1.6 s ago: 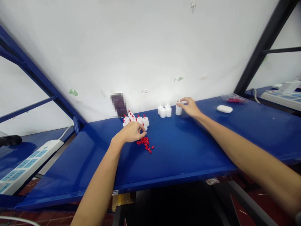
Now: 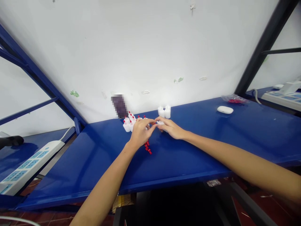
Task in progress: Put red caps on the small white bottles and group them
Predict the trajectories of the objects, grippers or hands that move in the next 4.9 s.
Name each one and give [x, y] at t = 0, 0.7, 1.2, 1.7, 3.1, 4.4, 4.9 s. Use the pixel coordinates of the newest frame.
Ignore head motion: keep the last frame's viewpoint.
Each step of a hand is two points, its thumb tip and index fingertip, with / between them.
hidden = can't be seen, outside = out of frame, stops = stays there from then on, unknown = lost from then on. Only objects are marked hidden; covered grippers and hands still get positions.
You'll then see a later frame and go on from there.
small white bottle: [160, 124] [163, 128] [163, 125] hidden [139, 124] hidden hidden
small red cap: hidden hidden hidden hidden hidden [153, 134] [156, 127]
left hand: [157, 125]/[156, 123] [158, 130]/[164, 126] [159, 127]/[157, 126] [159, 129]/[161, 125] [143, 123]/[143, 121] [151, 134]/[152, 135] [156, 129]/[158, 128]
right hand: [159, 126]/[156, 125] [156, 129]/[160, 132] [156, 126]/[164, 131] [157, 125]/[159, 131] [159, 123]/[155, 123] [158, 129]/[154, 128] [158, 128]/[156, 128]

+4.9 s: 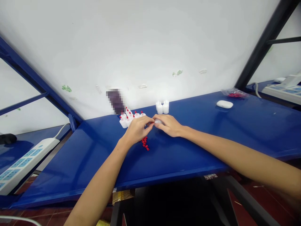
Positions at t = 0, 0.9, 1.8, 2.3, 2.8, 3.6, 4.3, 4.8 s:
small white bottle: [158, 122] [140, 122] hidden hidden hidden hidden hidden hidden
small white bottle: hidden hidden [156, 121] [156, 122] [156, 122] [146, 127] [138, 132] [137, 130]
left hand: [153, 125]/[155, 124] [139, 114]/[139, 116] [146, 124]/[147, 124] [140, 134]/[142, 134] [151, 125]/[152, 125] [157, 128]/[166, 120] [142, 116]/[138, 123] [140, 136]/[144, 136]
right hand: [155, 124]/[153, 124] [154, 119]/[156, 122] [156, 122]/[153, 122] [156, 125]/[152, 124] [156, 124]/[152, 123] [156, 127]/[157, 131] [160, 120]/[156, 119] [160, 119]/[155, 120]

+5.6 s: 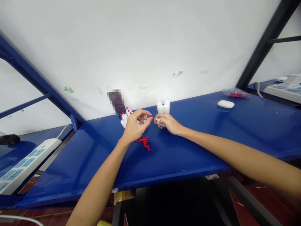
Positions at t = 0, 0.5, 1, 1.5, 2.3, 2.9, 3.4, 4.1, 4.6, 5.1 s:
small white bottle: [161, 122] [163, 123] [163, 123] [162, 125] [130, 124] hidden hidden hidden hidden hidden
small red cap: [151, 117] [157, 118] [159, 118] hidden hidden hidden hidden hidden hidden hidden
small red cap: hidden hidden hidden hidden [146, 132] [146, 132] [146, 131] [144, 125] stops
left hand: [151, 119]/[151, 118] [160, 118]/[157, 117] [161, 120]/[160, 119] [160, 120]/[159, 120] [135, 125]/[134, 124] [143, 131]/[145, 131] [144, 132]/[146, 132] [143, 127]/[143, 126] stops
right hand: [160, 122]/[156, 124] [161, 121]/[159, 124] [159, 118]/[160, 125] [156, 117]/[158, 125] [157, 119]/[158, 123] [159, 122]/[155, 122] [171, 101]/[167, 97] [165, 105]/[163, 100] stops

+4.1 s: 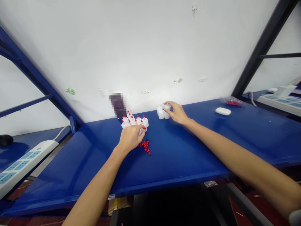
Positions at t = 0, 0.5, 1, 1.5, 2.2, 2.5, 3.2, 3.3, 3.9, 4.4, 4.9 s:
small white bottle: [166, 107] [167, 107] [167, 107] [167, 108] [167, 109] [167, 110] [161, 124] [160, 123] [161, 129] [163, 131] [149, 124]
small red cap: [145, 129] [147, 129] [146, 129] [146, 129] [148, 129] [148, 129] [148, 124] [146, 119] [155, 125] [150, 123] [144, 121]
left hand: [144, 130]/[144, 130] [144, 131]/[145, 130] [144, 130]/[145, 129] [144, 130]/[145, 129] [146, 131]/[147, 130] [146, 131]/[147, 130] [147, 127]/[148, 125] [148, 123]/[148, 122] [157, 126]/[157, 124] [158, 133]/[162, 131] [147, 125]/[147, 125]
right hand: [165, 110]/[164, 105] [166, 109]/[164, 105] [165, 110]/[164, 105] [165, 110]/[164, 106] [165, 111]/[165, 106] [165, 113]/[164, 109] [159, 129]/[156, 125] [159, 129]/[156, 125] [160, 130]/[159, 134] [157, 130]/[157, 135] [162, 126]/[164, 131]

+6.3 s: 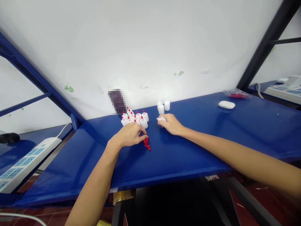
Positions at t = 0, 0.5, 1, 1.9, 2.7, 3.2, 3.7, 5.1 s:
small white bottle: [162, 119] [156, 122] [158, 125] [161, 126] [139, 124] hidden hidden hidden
small white bottle: hidden hidden hidden hidden [157, 124] [157, 124] [158, 123] [137, 123]
small red cap: [146, 136] [151, 126] [153, 126] hidden hidden hidden hidden hidden
small red cap: hidden hidden hidden hidden hidden [147, 135] [153, 119] [142, 119]
left hand: [146, 136]/[146, 137] [150, 129]/[151, 128] [153, 127]/[155, 127] [155, 128]/[159, 126] [143, 127]/[141, 122] [145, 136]/[149, 136] [154, 121]/[153, 121] [142, 121]/[141, 119]
right hand: [158, 122]/[160, 125] [153, 124]/[150, 124] [153, 127]/[152, 123] [155, 127]/[157, 128] [158, 128]/[152, 125] [157, 127]/[152, 124] [159, 125]/[156, 125] [156, 120]/[153, 121]

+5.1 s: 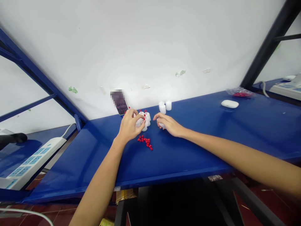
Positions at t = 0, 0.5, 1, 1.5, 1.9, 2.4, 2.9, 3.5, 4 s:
small white bottle: [162, 126] [160, 119] [162, 121] [163, 123] [162, 122] hidden hidden hidden [135, 121]
small red cap: hidden hidden hidden hidden hidden [148, 134] [157, 126] [144, 120] [135, 116]
left hand: [144, 121]/[143, 119] [142, 122]/[142, 116] [142, 122]/[142, 121] [142, 134]/[142, 135] [142, 135]/[145, 136] [147, 134]/[149, 135] [157, 128]/[159, 124] [159, 131]/[165, 125] [138, 118]/[141, 114]
right hand: [158, 120]/[154, 121] [159, 120]/[155, 119] [159, 117]/[156, 120] [161, 119]/[159, 123] [162, 120]/[159, 123] [160, 125]/[161, 131] [157, 126]/[164, 132] [160, 127]/[156, 129] [159, 120]/[155, 120]

